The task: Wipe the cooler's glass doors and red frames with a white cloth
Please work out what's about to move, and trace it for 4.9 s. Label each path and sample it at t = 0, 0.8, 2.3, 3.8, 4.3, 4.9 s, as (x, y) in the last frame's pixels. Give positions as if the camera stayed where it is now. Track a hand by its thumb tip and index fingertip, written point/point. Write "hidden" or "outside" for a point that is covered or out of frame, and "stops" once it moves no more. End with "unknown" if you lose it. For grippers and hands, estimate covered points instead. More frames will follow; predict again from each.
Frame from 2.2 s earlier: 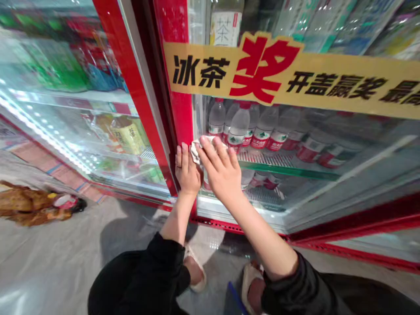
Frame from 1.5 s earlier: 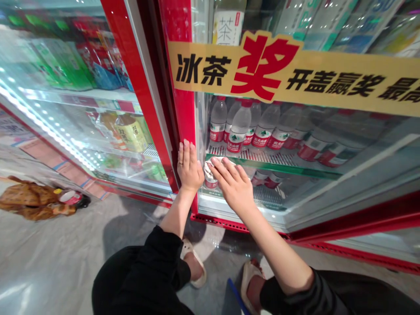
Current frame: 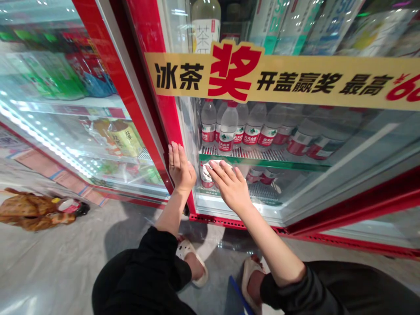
crumpled white cloth: (210, 170) (252, 164) (279, 171) (309, 182) (307, 181) (352, 181)
left hand: (187, 163)/(177, 144) (224, 169)/(238, 151) (243, 169)/(259, 153) (289, 181)/(325, 165) (299, 180)/(341, 164) (301, 183)/(346, 167)
right hand: (222, 179)/(207, 166) (256, 175)/(250, 160) (281, 182)/(275, 166) (304, 191)/(300, 177) (307, 192)/(301, 175) (330, 192)/(360, 177)

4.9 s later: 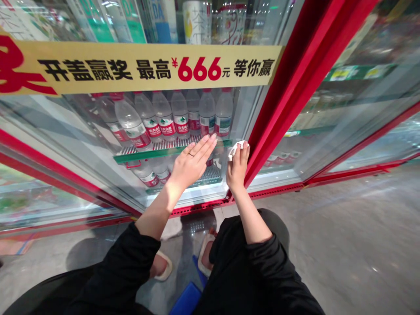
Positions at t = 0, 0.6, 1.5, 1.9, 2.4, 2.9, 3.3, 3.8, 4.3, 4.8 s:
crumpled white cloth: (237, 149) (235, 154) (228, 161) (215, 161) (227, 159) (218, 155) (226, 156) (218, 155) (211, 159) (197, 160)
left hand: (201, 161)/(216, 140) (188, 171)/(201, 152) (162, 180)/(172, 166) (155, 177)/(164, 160) (152, 184)/(159, 166) (149, 188)/(158, 169) (147, 185)/(155, 167) (144, 183)/(148, 163) (139, 183)/(140, 161) (127, 184)/(124, 161)
right hand: (232, 161)/(236, 145) (228, 165)/(238, 148) (221, 170)/(230, 153) (210, 169)/(220, 154) (218, 167)/(230, 152) (211, 164)/(221, 149) (215, 167)/(229, 150) (210, 166)/(223, 148) (204, 170)/(214, 150) (192, 173)/(195, 152)

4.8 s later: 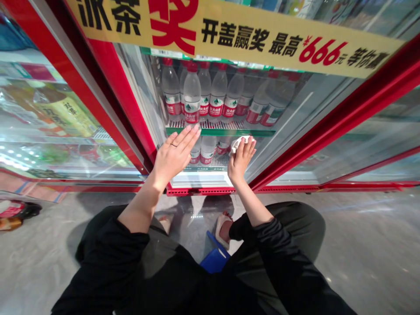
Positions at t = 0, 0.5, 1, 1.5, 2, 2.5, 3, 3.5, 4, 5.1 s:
crumpled white cloth: (241, 144) (235, 144) (227, 148) (217, 148) (208, 147) (195, 150) (176, 149) (163, 146) (159, 147) (162, 137)
left hand: (186, 153)/(198, 130) (183, 152)/(195, 130) (182, 152)/(193, 130) (175, 149)/(182, 124) (162, 149)/(164, 124) (154, 150)/(155, 127) (151, 151)/(150, 127) (145, 153)/(143, 129) (143, 155)/(143, 132) (158, 156)/(150, 139)
right hand: (233, 155)/(240, 136) (228, 154)/(231, 137) (224, 156)/(221, 143) (216, 156)/(211, 144) (209, 156)/(201, 143) (199, 158)/(187, 148) (185, 157)/(169, 147) (172, 154)/(157, 142) (168, 155)/(154, 143) (173, 143)/(165, 138)

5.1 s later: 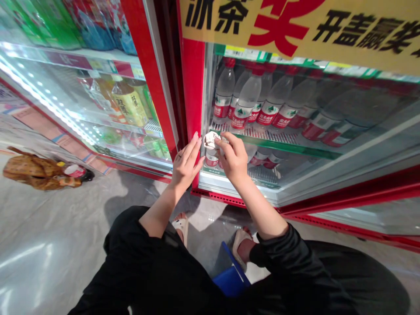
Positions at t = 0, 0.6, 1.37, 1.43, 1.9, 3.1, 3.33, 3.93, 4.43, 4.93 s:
crumpled white cloth: (211, 140) (196, 142) (194, 144) (197, 149) (200, 154) (212, 148) (200, 155) (195, 156) (198, 159) (205, 161)
left hand: (202, 157)/(201, 140) (192, 143)/(191, 132) (190, 147)/(191, 142) (193, 149)/(193, 145) (196, 153)/(197, 147) (207, 154)/(215, 148) (205, 161)/(198, 145) (186, 153)/(184, 147) (198, 159)/(195, 152) (199, 158)/(197, 156)
right hand: (220, 148)/(214, 142) (216, 165)/(206, 151) (234, 167)/(230, 148) (234, 168)/(229, 148) (232, 172)/(225, 156) (254, 172)/(246, 161) (251, 171)/(242, 158) (249, 170)/(240, 157) (248, 170)/(237, 156) (246, 169)/(236, 154)

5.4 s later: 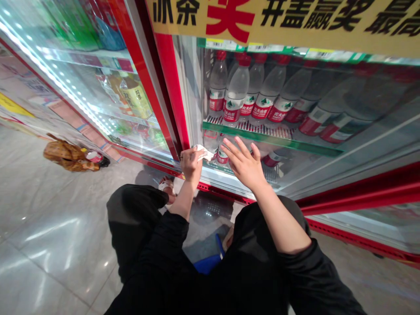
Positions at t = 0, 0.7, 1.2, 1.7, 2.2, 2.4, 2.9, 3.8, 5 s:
crumpled white cloth: (201, 153) (200, 152) (191, 145) (212, 147) (219, 148) (211, 152) (218, 157) (234, 152) (242, 162)
left hand: (199, 149)/(200, 150) (202, 154)/(203, 148) (188, 145)/(185, 142) (212, 146)/(211, 142) (218, 149)/(219, 144) (212, 149)/(211, 147) (220, 156)/(222, 153) (233, 155)/(239, 150) (241, 164)/(247, 161)
right hand: (233, 160)/(220, 144) (233, 160)/(220, 145) (235, 158)/(225, 141) (247, 158)/(239, 139) (255, 162)/(250, 142) (253, 164)/(247, 144) (260, 163)/(257, 144) (261, 162)/(263, 142) (268, 168)/(272, 149)

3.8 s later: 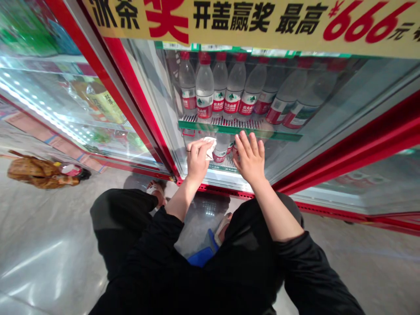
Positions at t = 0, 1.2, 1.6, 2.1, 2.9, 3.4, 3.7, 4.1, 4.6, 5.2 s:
crumpled white cloth: (207, 147) (218, 156) (224, 151) (223, 149) (243, 156) (246, 154) (234, 160) (255, 158) (260, 155) (275, 158)
left hand: (207, 149)/(212, 144) (217, 157)/(223, 154) (223, 153)/(228, 148) (223, 151)/(227, 146) (240, 158)/(248, 154) (243, 155)/(251, 151) (233, 162)/(242, 160) (254, 159)/(262, 156) (260, 156)/(268, 152) (272, 158)/(281, 155)
right hand: (235, 153)/(234, 135) (242, 158)/(243, 141) (243, 159)/(243, 141) (248, 158)/(250, 139) (258, 161)/(275, 142) (262, 162)/(285, 143) (268, 164)/(287, 145) (274, 166)/(285, 148) (284, 168)/(303, 152) (290, 169)/(317, 154)

